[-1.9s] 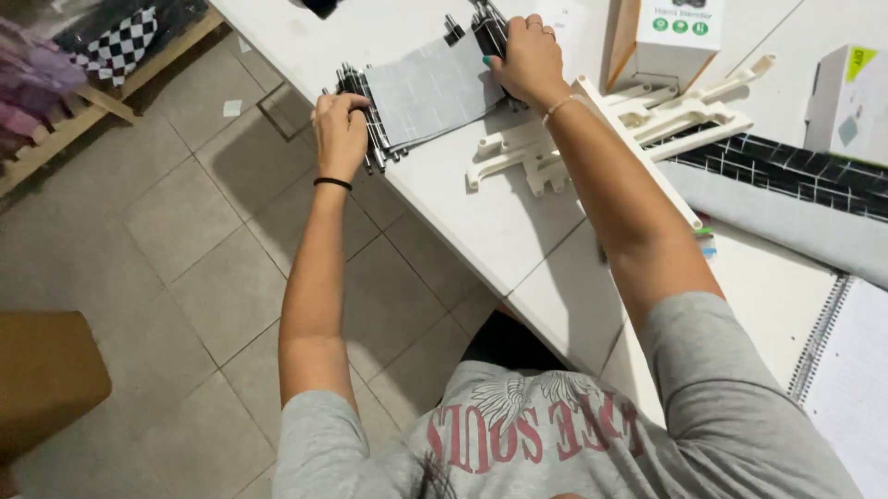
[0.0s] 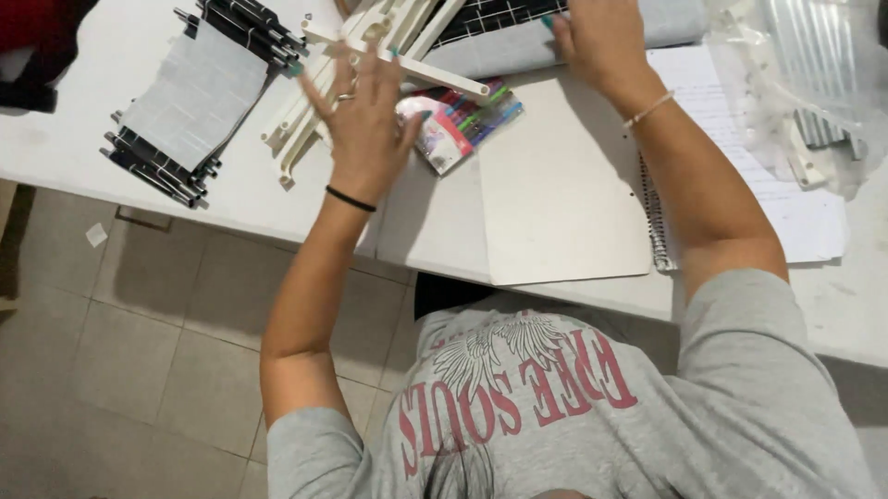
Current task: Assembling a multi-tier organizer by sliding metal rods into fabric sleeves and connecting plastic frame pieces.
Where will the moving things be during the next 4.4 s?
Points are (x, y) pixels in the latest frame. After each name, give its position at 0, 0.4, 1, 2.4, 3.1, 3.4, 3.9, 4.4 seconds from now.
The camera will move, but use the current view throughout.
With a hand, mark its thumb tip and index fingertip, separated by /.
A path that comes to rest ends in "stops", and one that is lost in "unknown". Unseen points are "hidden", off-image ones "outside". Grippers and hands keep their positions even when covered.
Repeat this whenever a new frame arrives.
black grid-patterned fabric sleeve: hidden hidden hidden (565, 17) (583, 17) (590, 33) (574, 51) (575, 50)
stack of black patterned fabric sheets: (548, 30) (546, 22) (541, 25) (563, 84) (564, 94) (563, 96) stops
left hand: (423, 108)/(398, 58) (479, 101)/(476, 112) (377, 108)/(387, 77) (399, 40)/(404, 38) (517, 56)/(520, 21) (532, 97)/(541, 88) (498, 133)/(492, 119) (494, 121)/(487, 122)
right hand: (547, 24)/(560, 4) (551, 36)/outside (534, 47)/outside (573, 147)/(568, 114) (555, 156)/(556, 117) (560, 154)/(562, 122) (592, 117)/(590, 101) (593, 110)/(591, 94)

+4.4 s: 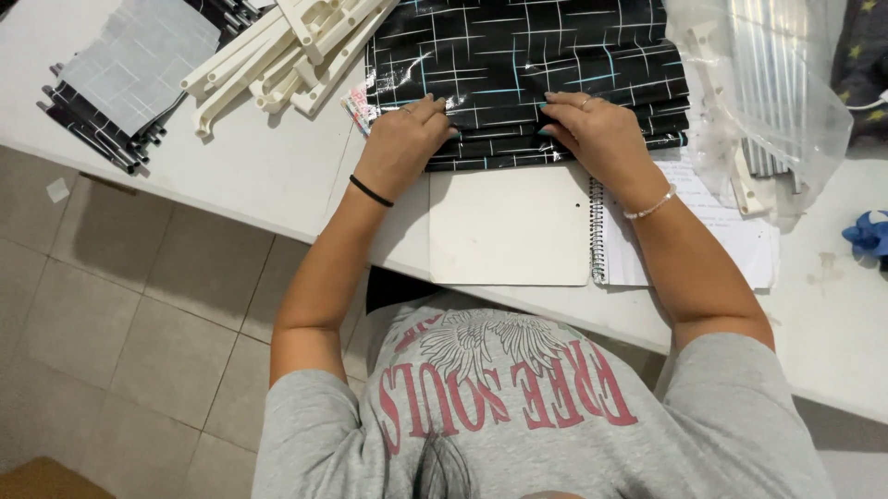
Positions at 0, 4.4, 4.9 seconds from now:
black grid-patterned fabric sleeve: (520, 64) (405, 110) (401, 105)
stack of black patterned fabric sheets: (524, 108) (587, 74) (587, 74)
left hand: (447, 125)/(440, 126) (566, 95)/(562, 98) (534, 67)/(550, 63)

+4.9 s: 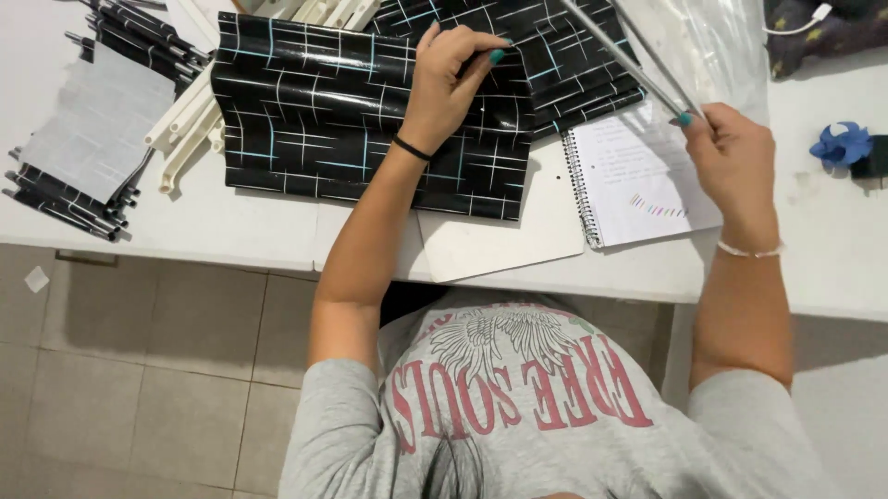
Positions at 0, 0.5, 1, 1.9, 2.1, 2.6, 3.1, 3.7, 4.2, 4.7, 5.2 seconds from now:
black grid-patterned fabric sleeve: (372, 118) (364, 112) (367, 111) (347, 99) stops
long silver metal rod: (655, 58) (655, 61) (706, 10) (603, 44) (612, 27) (616, 41) (616, 40) (619, 39) (618, 49) (614, 62) (725, 5)
long silver metal rod: (622, 58) (574, 74) (596, 57) stops
left hand: (491, 56)/(505, 49) (481, 57)/(495, 50) (480, 73)/(489, 75) (419, 38)/(425, 24) (418, 40)/(430, 29) (423, 44)/(435, 33) (423, 44)/(438, 35) (430, 42)/(440, 36) (432, 47)/(442, 34) (434, 81)/(420, 17) (451, 79)/(467, 30)
right hand: (692, 117)/(689, 139) (679, 129)/(679, 125) (680, 31)/(687, 23) (734, 18)/(737, 20) (752, 12)/(760, 34) (738, 19)/(754, 34) (738, 19)/(753, 37) (738, 20)/(758, 34) (729, 29)/(750, 31) (717, 35)/(738, 35) (754, 55)/(752, 61)

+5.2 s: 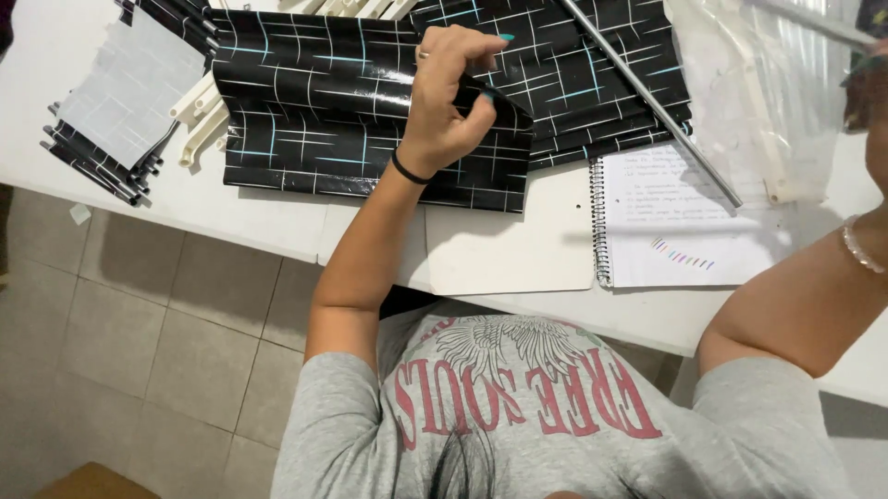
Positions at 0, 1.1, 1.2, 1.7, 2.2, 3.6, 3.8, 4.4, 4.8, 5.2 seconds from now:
black grid-patterned fabric sleeve: (372, 111) (374, 109) (374, 110) (370, 110) (370, 114) (406, 138) (406, 138) (406, 138) (404, 134) (411, 131)
long silver metal rod: (819, 24) (694, 43) (688, 57) (707, 71) (732, 28) (528, 66) (528, 65) (529, 66) (548, 64) (555, 57)
left hand: (483, 95)/(505, 48) (495, 59)/(502, 66) (483, 59)/(497, 56) (476, 54)/(488, 46) (479, 66)/(481, 52) (525, 112)/(524, 116) (525, 111)/(523, 116) (528, 112)/(525, 115) (542, 103)/(523, 105) (556, 122)/(554, 97)
right hand: (841, 85)/(838, 93) (725, 81)/(724, 54) (715, 83)/(706, 61) (718, 66)/(729, 61) (749, 52)/(754, 43) (546, 125)/(547, 133) (544, 126)/(545, 133) (544, 127)/(547, 135) (549, 114)/(550, 117) (554, 104)/(553, 105)

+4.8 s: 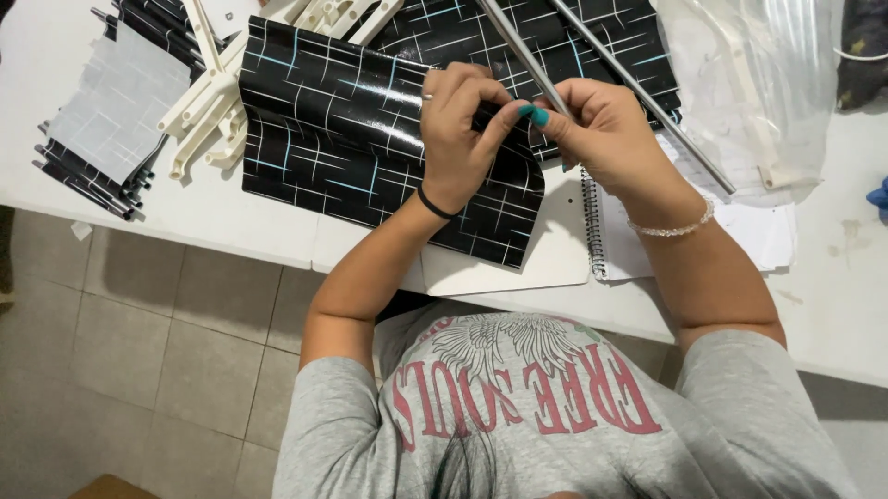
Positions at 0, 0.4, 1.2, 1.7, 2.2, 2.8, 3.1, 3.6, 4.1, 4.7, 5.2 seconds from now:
black grid-patterned fabric sleeve: (388, 140) (396, 137) (394, 136) (393, 130) (392, 131) (387, 126) (386, 126) (384, 122) (378, 120) (373, 120) (414, 153)
long silver metal rod: (530, 64) (537, 56) (504, 54) (503, 54) (623, 70) (704, 93) (695, 90) (696, 93) (674, 139) (672, 116) (647, 114)
left hand: (524, 104)/(507, 106) (540, 122)/(537, 96) (541, 112)/(533, 98) (541, 107)/(525, 109) (521, 99)/(517, 101) (514, 96)/(510, 94) (515, 100)/(510, 96) (516, 96)/(510, 98) (514, 95)/(521, 87) (510, 106)/(521, 53) (611, 109)/(588, 105)
right hand: (533, 114)/(535, 117) (538, 103)/(537, 105) (557, 117)/(555, 111) (556, 117)/(553, 114) (670, 95)/(652, 87) (736, 87)/(727, 77) (725, 87)/(719, 69) (731, 81)/(721, 70) (698, 141)/(689, 128) (696, 115)/(680, 99) (661, 109)/(642, 98)

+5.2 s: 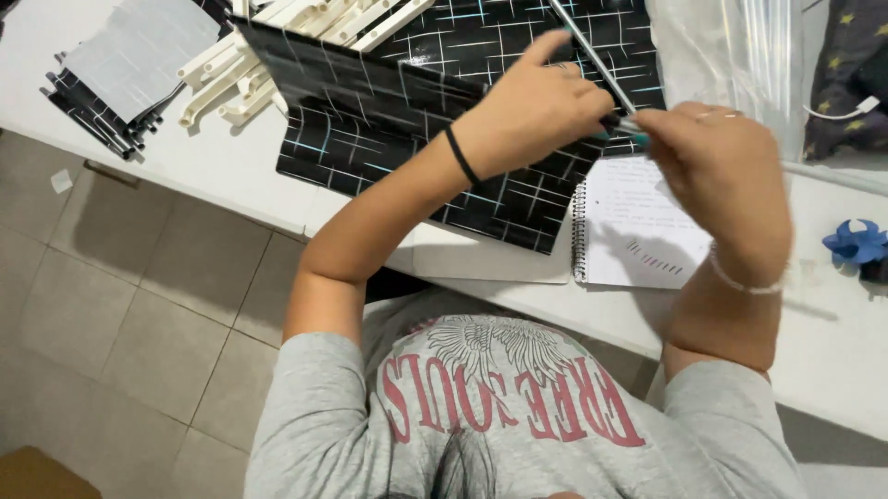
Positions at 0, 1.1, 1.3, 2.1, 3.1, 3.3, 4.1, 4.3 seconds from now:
black grid-patterned fabric sleeve: (423, 139) (414, 129) (418, 131) (412, 133) (406, 139) (401, 137) (387, 141) (391, 140)
long silver metal rod: (638, 129) (432, 90) (433, 88) (423, 64) (409, 78) stops
long silver metal rod: (616, 90) (616, 90) (616, 90) (616, 90) (652, 116) (658, 117) (683, 124) (687, 141)
left hand: (607, 125)/(587, 118) (600, 105)/(603, 110) (599, 106)/(603, 110) (576, 89)/(559, 87) (531, 220)/(534, 218) (518, 154)/(520, 150) (489, 167)/(483, 152) (487, 173)/(484, 161)
right hand: (650, 129)/(635, 116) (712, 70)/(664, 73) (712, 77)/(656, 80) (600, 87)/(599, 89) (650, 61)/(657, 36) (727, 54)/(728, 40) (831, 127)/(805, 116) (791, 141)/(786, 137)

